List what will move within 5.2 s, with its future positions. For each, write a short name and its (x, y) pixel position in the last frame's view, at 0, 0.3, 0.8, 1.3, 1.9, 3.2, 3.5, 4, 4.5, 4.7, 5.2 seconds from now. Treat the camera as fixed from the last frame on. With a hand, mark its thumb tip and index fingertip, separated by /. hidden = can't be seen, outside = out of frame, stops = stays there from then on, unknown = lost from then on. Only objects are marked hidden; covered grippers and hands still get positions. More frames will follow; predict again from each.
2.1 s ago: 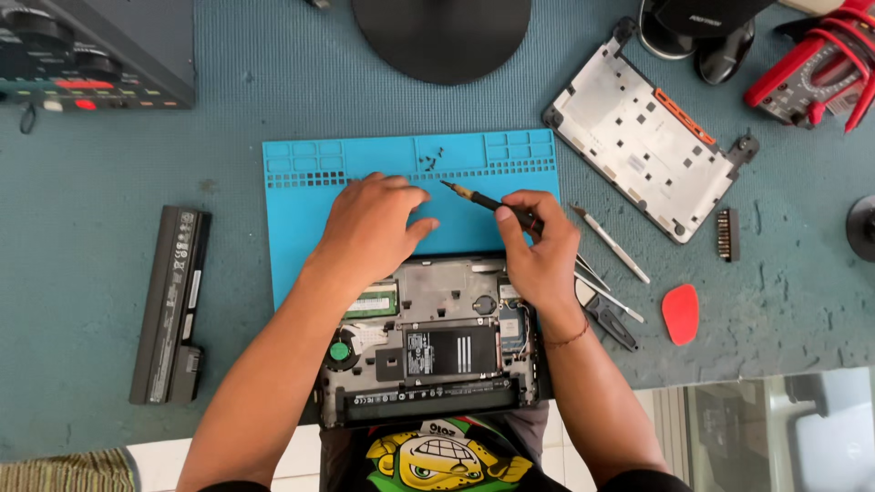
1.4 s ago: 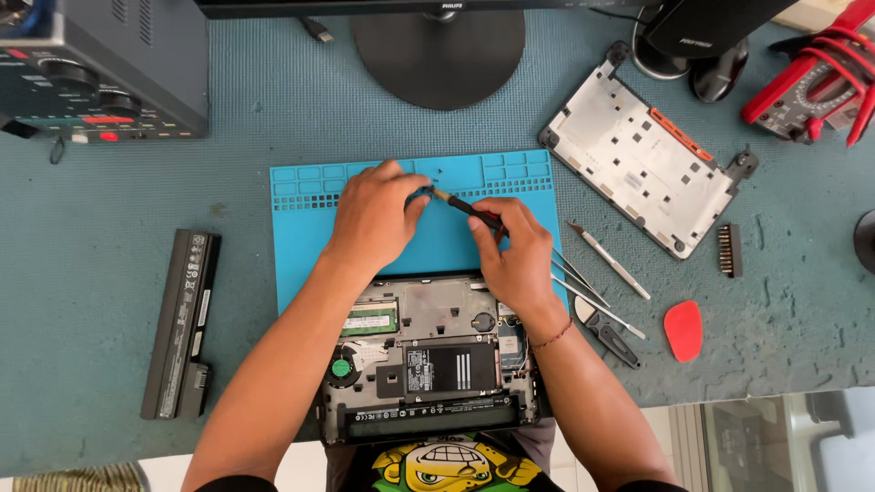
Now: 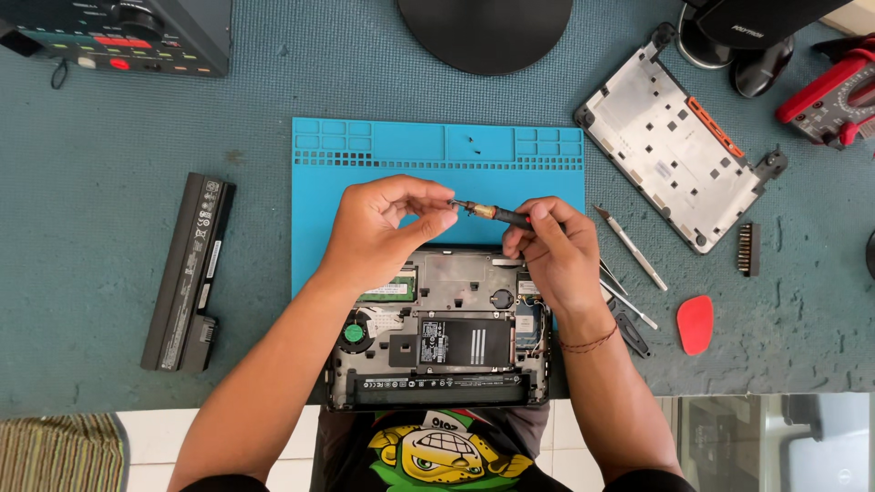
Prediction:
black and red precision screwdriver: (509, 217) (509, 219) (510, 221) (507, 223) (514, 220) (506, 224) (504, 224) (504, 224) (515, 239) stops
left hand: (454, 220)/(450, 193) (453, 216)/(452, 197) (450, 215)/(461, 224) (468, 225)/(471, 209) (432, 199)/(446, 199) (469, 227)/(442, 239) (467, 223)/(442, 231) (468, 224)/(461, 223) (473, 239)/(469, 230) (478, 244)/(473, 235) (467, 240)/(470, 243)
right hand: (540, 208)/(520, 214) (542, 211)/(519, 214) (542, 215)/(521, 217) (536, 221)/(517, 217) (544, 216)/(524, 215) (527, 230)/(522, 221) (530, 230)/(517, 222) (534, 228)/(520, 221) (521, 248)/(525, 234) (525, 249)/(529, 236) (529, 239)/(528, 235)

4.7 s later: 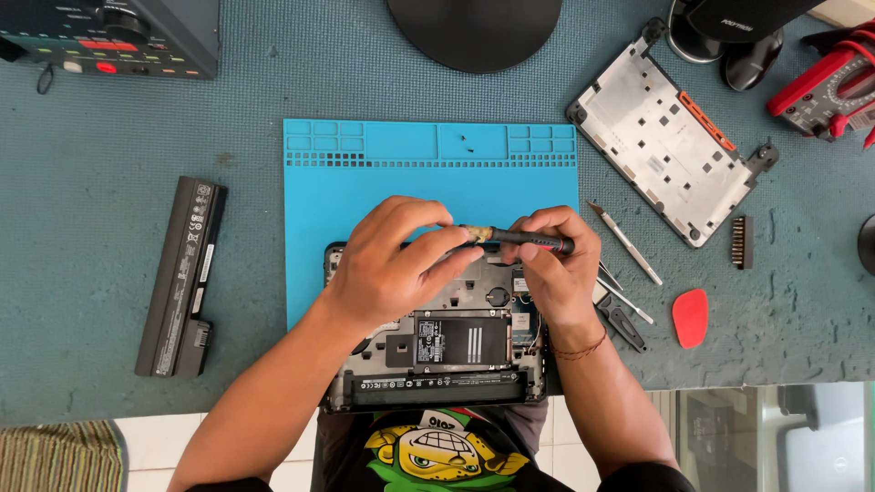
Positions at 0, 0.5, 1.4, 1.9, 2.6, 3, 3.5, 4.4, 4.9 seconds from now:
left hand: (473, 242)/(468, 233) (462, 238)/(466, 241) (456, 226)/(468, 240) (461, 249)/(455, 256) (433, 217)/(441, 241) (433, 222)/(438, 244) (436, 237)/(442, 249) (430, 231)/(439, 252) (433, 231)/(438, 253)
right hand: (521, 246)/(524, 233) (525, 236)/(524, 231) (522, 232)/(516, 237) (524, 225)/(517, 230) (530, 236)/(532, 233) (533, 237)/(539, 231) (522, 246)/(535, 241) (526, 241)/(528, 236) (515, 252)/(536, 245)

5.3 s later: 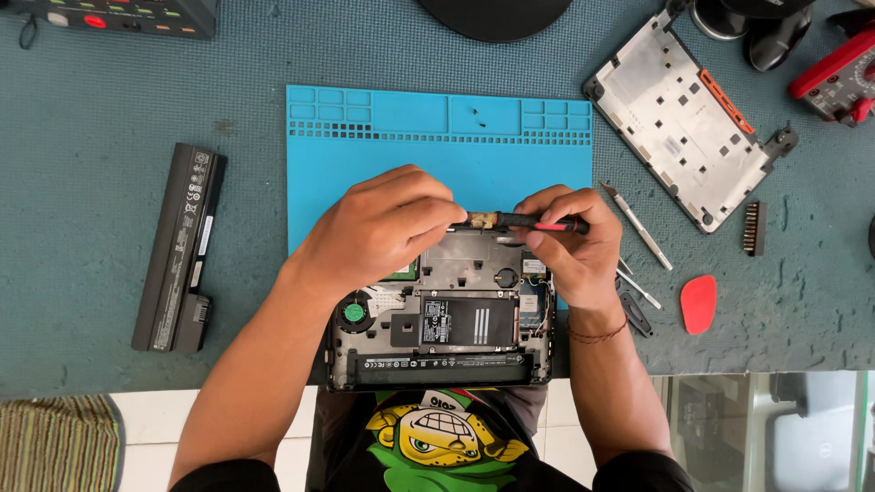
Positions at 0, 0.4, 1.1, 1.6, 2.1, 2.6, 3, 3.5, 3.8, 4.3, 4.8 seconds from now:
black and red precision screwdriver: (520, 220) (514, 216) (557, 223) (541, 227) (521, 236) (520, 239) (521, 242) (517, 243) (525, 239) (526, 242) (535, 233)
left hand: (450, 205)/(456, 226) (443, 232)/(464, 214) (452, 280)/(457, 238) (467, 285)/(472, 237) stops
right hand: (529, 230)/(551, 223) (522, 222)/(551, 206) (573, 216)/(592, 209) (534, 223)/(553, 207) (501, 236)/(513, 209) (502, 241)/(509, 213) (495, 245)/(506, 217) (498, 251)/(500, 222) (503, 239)/(527, 234) (521, 251)/(543, 239) (507, 215)/(538, 230)

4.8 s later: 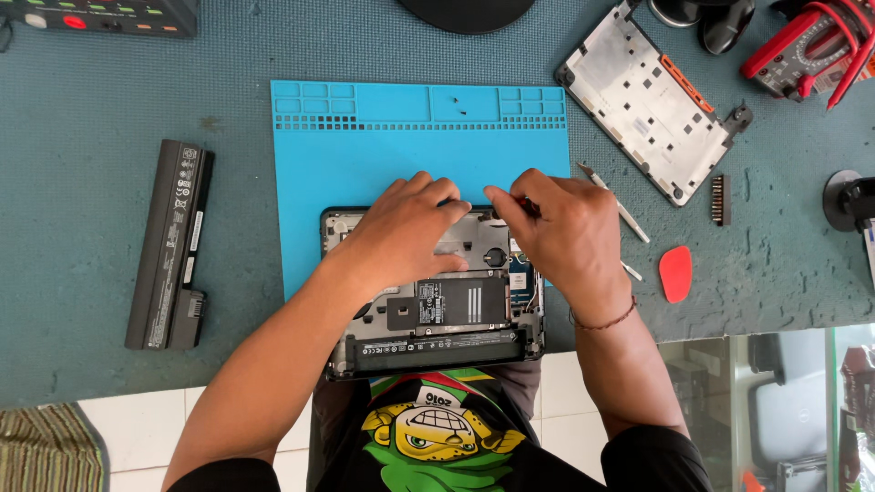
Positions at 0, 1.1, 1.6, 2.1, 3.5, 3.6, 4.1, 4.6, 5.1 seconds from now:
black and red precision screwdriver: (521, 206) (510, 212) (512, 211) (514, 175) (487, 178) (487, 178) (483, 174) (475, 181) (469, 182)
left hand: (459, 265)/(458, 215) (459, 265)/(459, 214) (460, 265)/(458, 215) (463, 213)/(473, 183) (443, 160)/(448, 165) (446, 159)/(448, 162) (444, 160)/(453, 165) (441, 166)/(440, 173) (440, 176)/(441, 184)
right hand: (494, 190)/(524, 203) (507, 221)/(514, 207) (502, 217)/(521, 206) (522, 149)/(530, 169) (504, 176)/(492, 175) (504, 177)/(493, 178) (499, 170)/(490, 177) (487, 179)/(486, 179) (480, 179)/(481, 181)

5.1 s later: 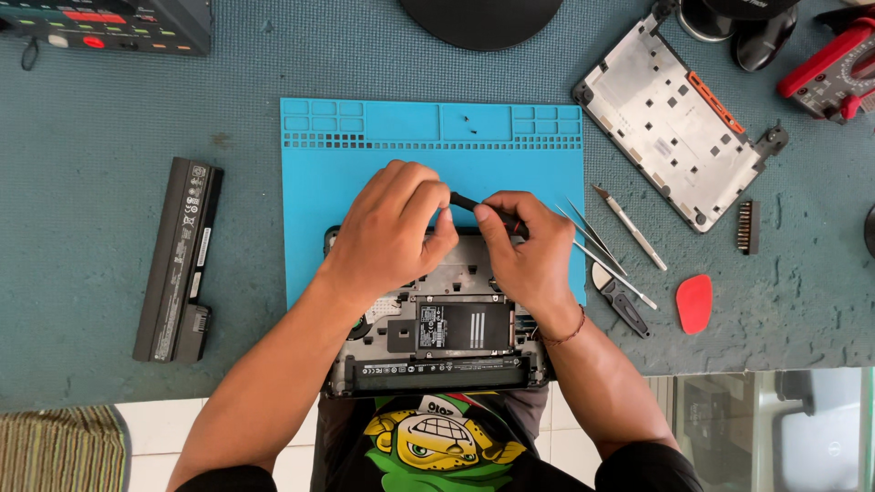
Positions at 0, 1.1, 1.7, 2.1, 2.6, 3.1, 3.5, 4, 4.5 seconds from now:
black and red precision screwdriver: (473, 206) (491, 229) (467, 239) (462, 248) (412, 238) (406, 235) (380, 243) (419, 237) (405, 247)
left hand: (441, 204)/(442, 211) (404, 213)/(401, 231) (376, 253)/(377, 254) (393, 266)/(414, 235) (373, 258)/(395, 231) (380, 258)/(392, 241) (379, 259)/(389, 231) (374, 256)/(379, 225) (375, 255)/(378, 226)
right hand: (484, 205)/(485, 206) (510, 211)/(501, 217) (483, 241)/(491, 223) (463, 251)/(504, 220) (411, 239)/(407, 199) (403, 237)/(393, 200) (393, 245)/(356, 206) (393, 215)/(436, 244) (387, 241)/(420, 247)

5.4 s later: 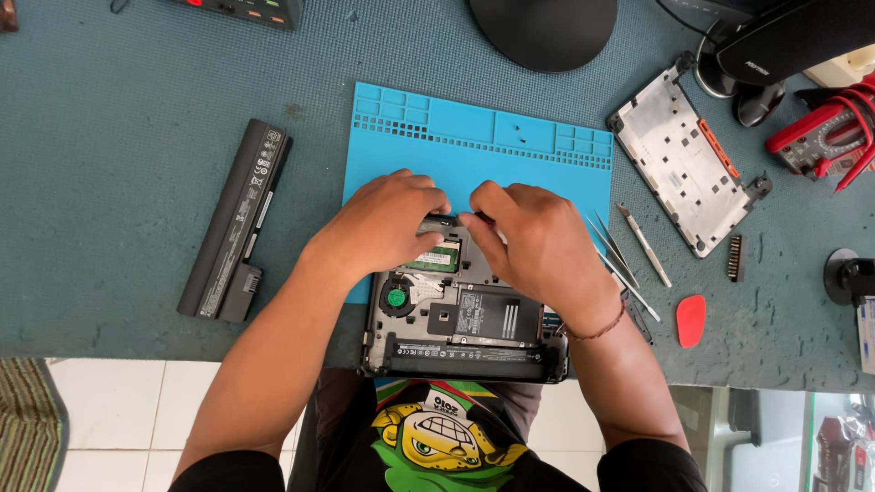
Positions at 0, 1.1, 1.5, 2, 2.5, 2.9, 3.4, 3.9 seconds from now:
right hand: (472, 211)/(483, 213) (460, 216)/(484, 204) (461, 214)/(488, 213) (466, 226)/(477, 203) (478, 230)/(468, 206) (474, 230)/(472, 207) (480, 231)/(482, 219) (473, 221)/(485, 218)

